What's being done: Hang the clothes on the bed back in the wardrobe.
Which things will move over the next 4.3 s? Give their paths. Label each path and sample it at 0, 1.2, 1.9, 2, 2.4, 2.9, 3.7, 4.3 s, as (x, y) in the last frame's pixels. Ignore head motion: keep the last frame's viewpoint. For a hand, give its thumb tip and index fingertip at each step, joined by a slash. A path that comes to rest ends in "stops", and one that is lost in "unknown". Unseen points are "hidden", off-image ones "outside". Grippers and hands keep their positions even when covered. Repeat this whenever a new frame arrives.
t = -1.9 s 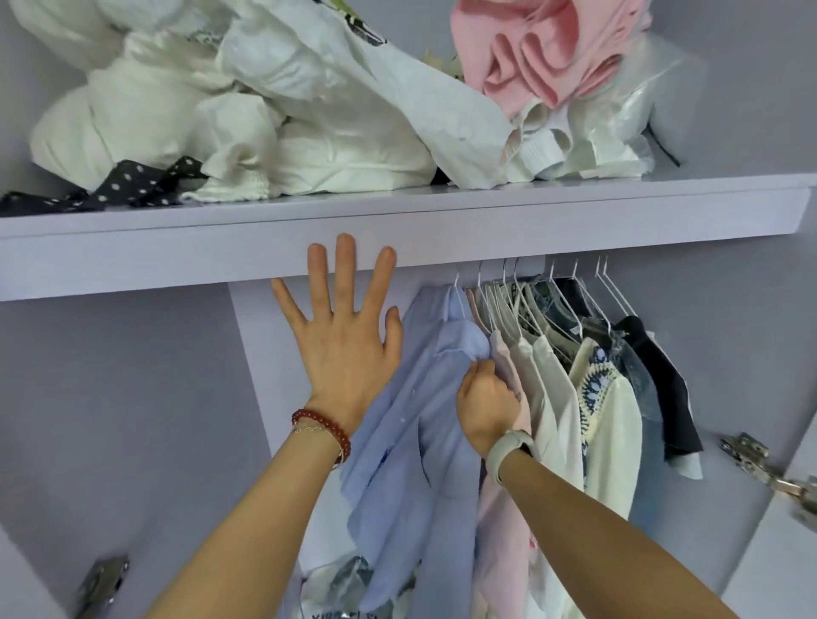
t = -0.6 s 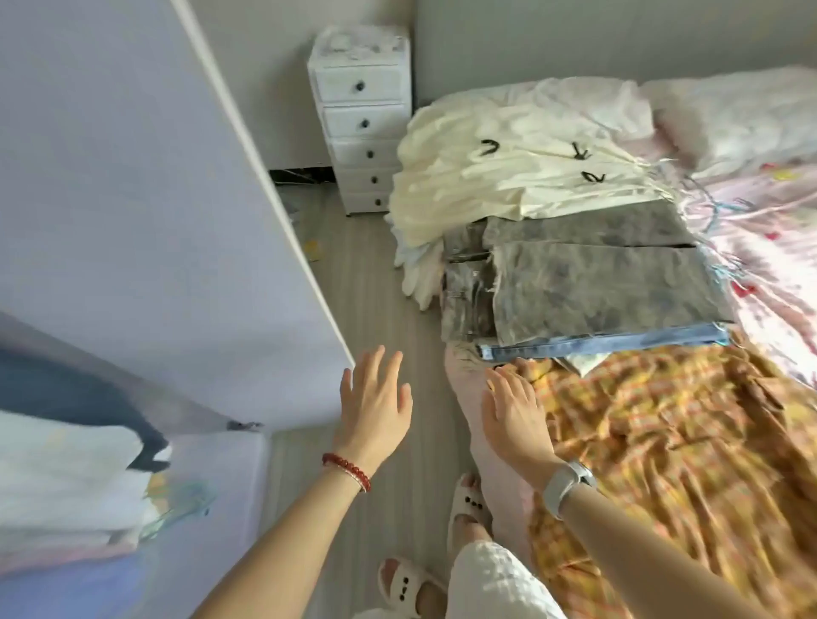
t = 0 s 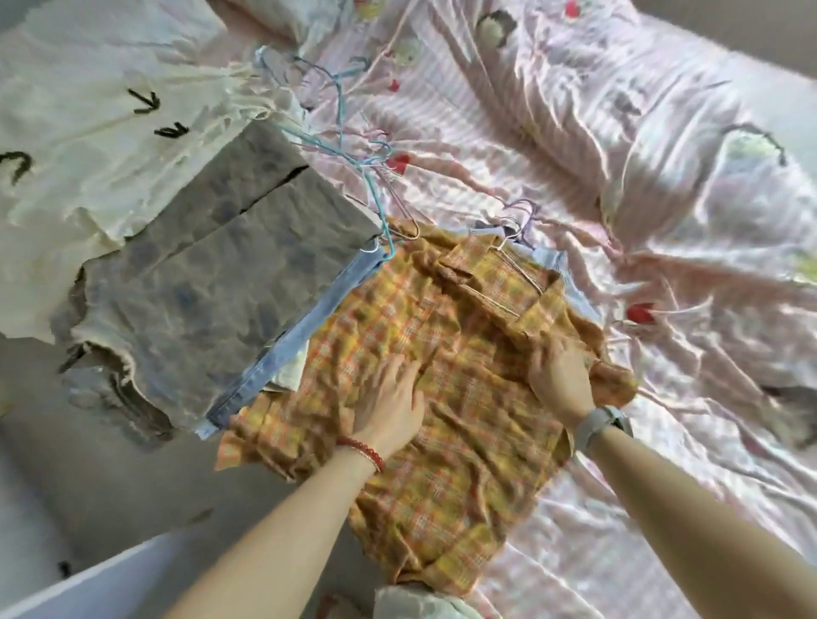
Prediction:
yellow plaid shirt on hanger: (447, 408) (468, 393) (486, 382) (493, 389) (499, 419) (175, 576) hidden hidden
left hand: (419, 384)/(416, 352) (466, 363)/(464, 353) (517, 265)/(508, 266) (530, 278)/(519, 283) (457, 309)/(455, 314) outside unknown
right hand: (537, 346)/(540, 339) (566, 307)/(572, 309) (600, 330)/(598, 320) (619, 329)/(620, 315) (567, 311)/(569, 288) (177, 384)/(166, 353) unknown

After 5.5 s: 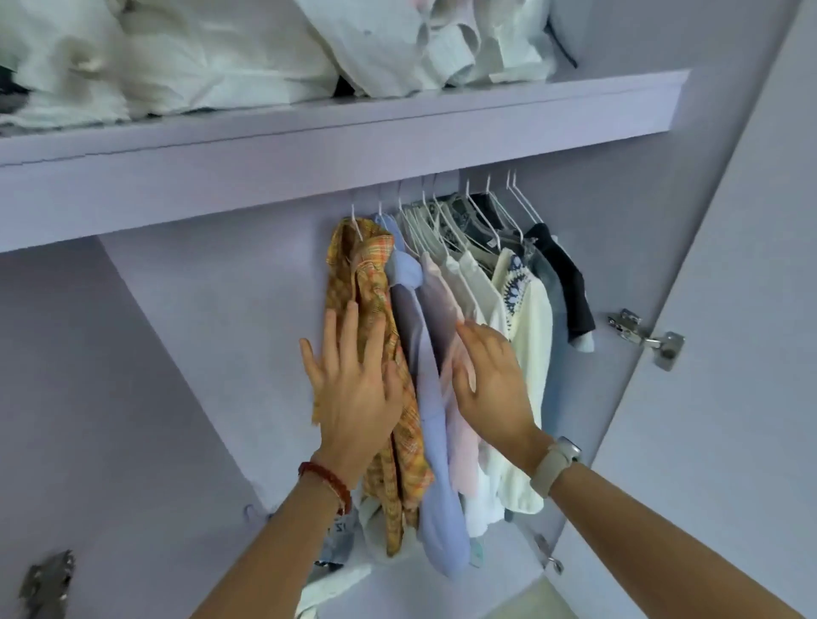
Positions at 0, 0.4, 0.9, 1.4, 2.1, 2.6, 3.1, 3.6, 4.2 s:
yellow plaid shirt on hanger: (383, 370) (427, 397) stops
left hand: (384, 361)/(379, 319) (671, 574)/(683, 521) unknown
right hand: (460, 359)/(460, 328) outside unknown

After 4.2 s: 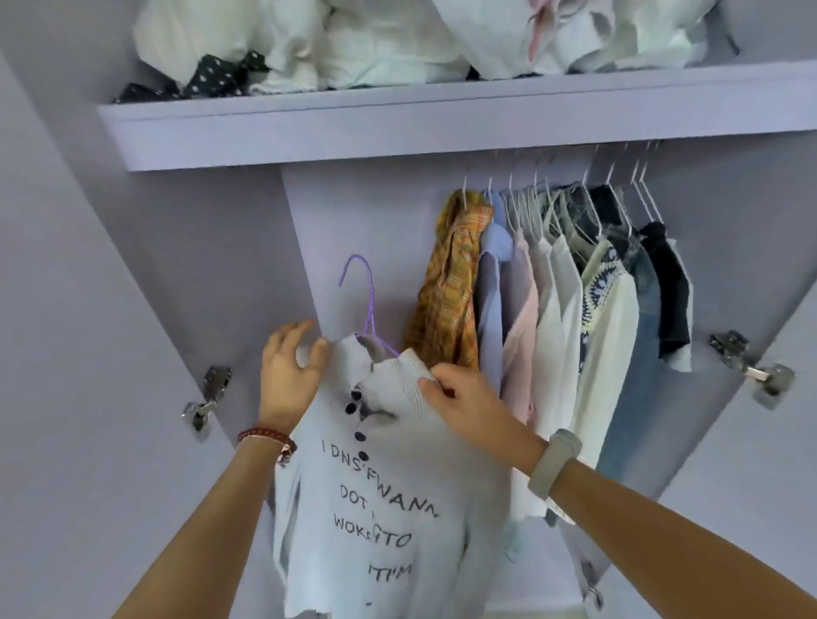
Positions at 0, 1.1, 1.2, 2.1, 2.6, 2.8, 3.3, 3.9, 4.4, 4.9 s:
grey lettered sweater on purple hanger: (383, 491) (408, 314) (407, 315) (455, 355) stops
left hand: (323, 338)/(312, 317) (330, 192)/(312, 122) (328, 191)/(311, 121) (612, 524)/(636, 491) unknown
right hand: (419, 378)/(439, 398) (430, 212)/(431, 222) (427, 222)/(429, 236) outside unknown

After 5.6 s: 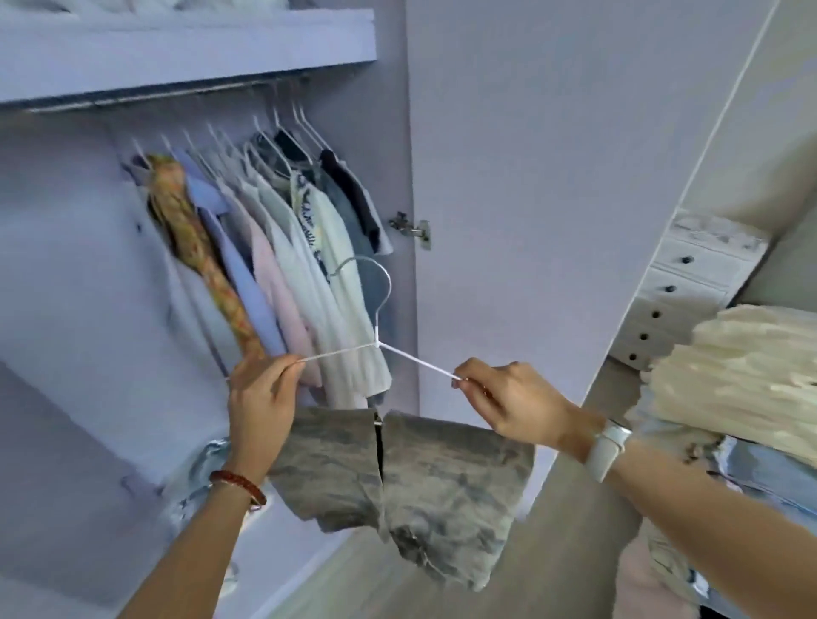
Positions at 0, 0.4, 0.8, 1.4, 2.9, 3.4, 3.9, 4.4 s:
grey camouflage trousers on white hanger: (402, 479) (229, 481) (88, 457) (91, 316) (82, 341) stops
blue jeans on teal hanger: (766, 479) (766, 479) (766, 479) (766, 479) (766, 479) (766, 479) (766, 479) outside
left hand: (295, 360)/(300, 365) (2, 389)/outside outside outside outside (333, 367)/(332, 338) (731, 473)/(741, 458) outside
right hand: (465, 377)/(458, 377) (192, 373)/(190, 391) (62, 281)/(48, 293) (71, 255)/(70, 262) (38, 233)/(29, 208) (433, 350)/(434, 326) outside outside

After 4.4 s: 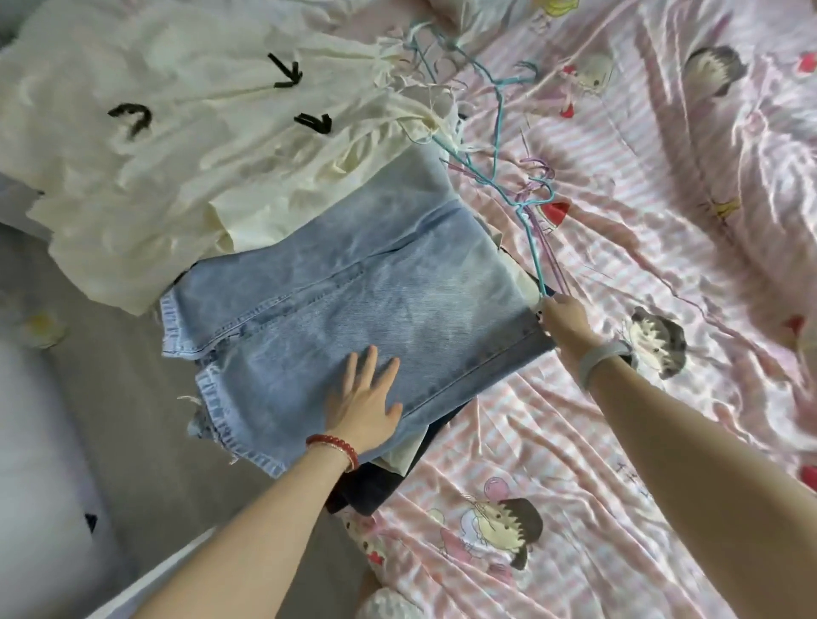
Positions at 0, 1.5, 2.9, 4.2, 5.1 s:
left hand: (398, 396)/(394, 351) (11, 357)/(7, 387) unknown
right hand: (544, 303)/(534, 312) (532, 137)/(519, 135) unknown

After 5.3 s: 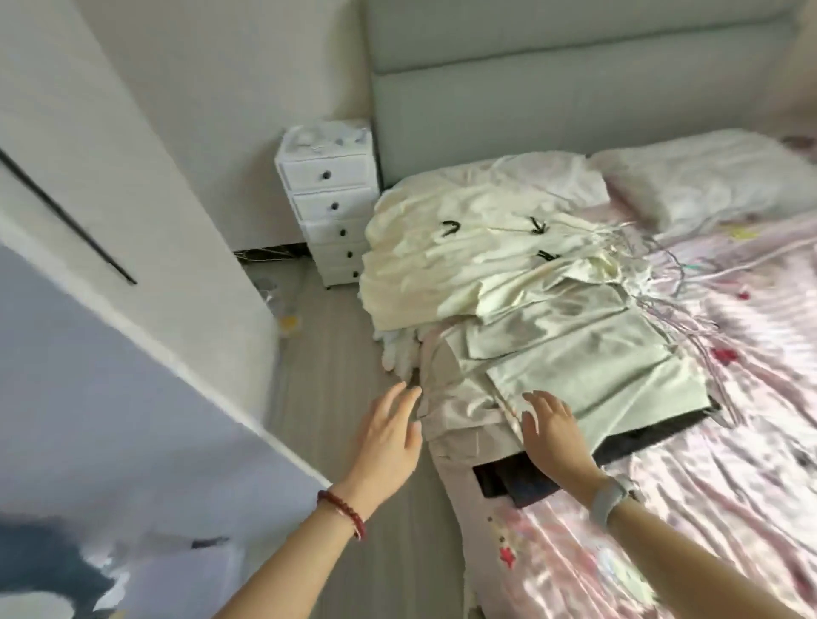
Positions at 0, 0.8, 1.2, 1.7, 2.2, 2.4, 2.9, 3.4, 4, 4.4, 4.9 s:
beige trousers on pale pink hanger: (568, 376) (568, 376) (596, 388) (620, 371) (630, 363) (602, 354) (407, 431) (266, 591) outside outside outside
left hand: (417, 413)/(418, 376) (623, 416)/(622, 390) (638, 415)/(624, 393) (623, 412)/(602, 394) (689, 214)/(697, 182) (624, 184)/(623, 187) (331, 259)/(354, 268) outside unknown
right hand: (525, 413)/(524, 392) (765, 408)/(770, 408) (758, 400)/(750, 401) (800, 368)/(793, 366) outside (794, 216)/(793, 243) (454, 319)/(442, 294) (137, 494)/(152, 482) outside unknown

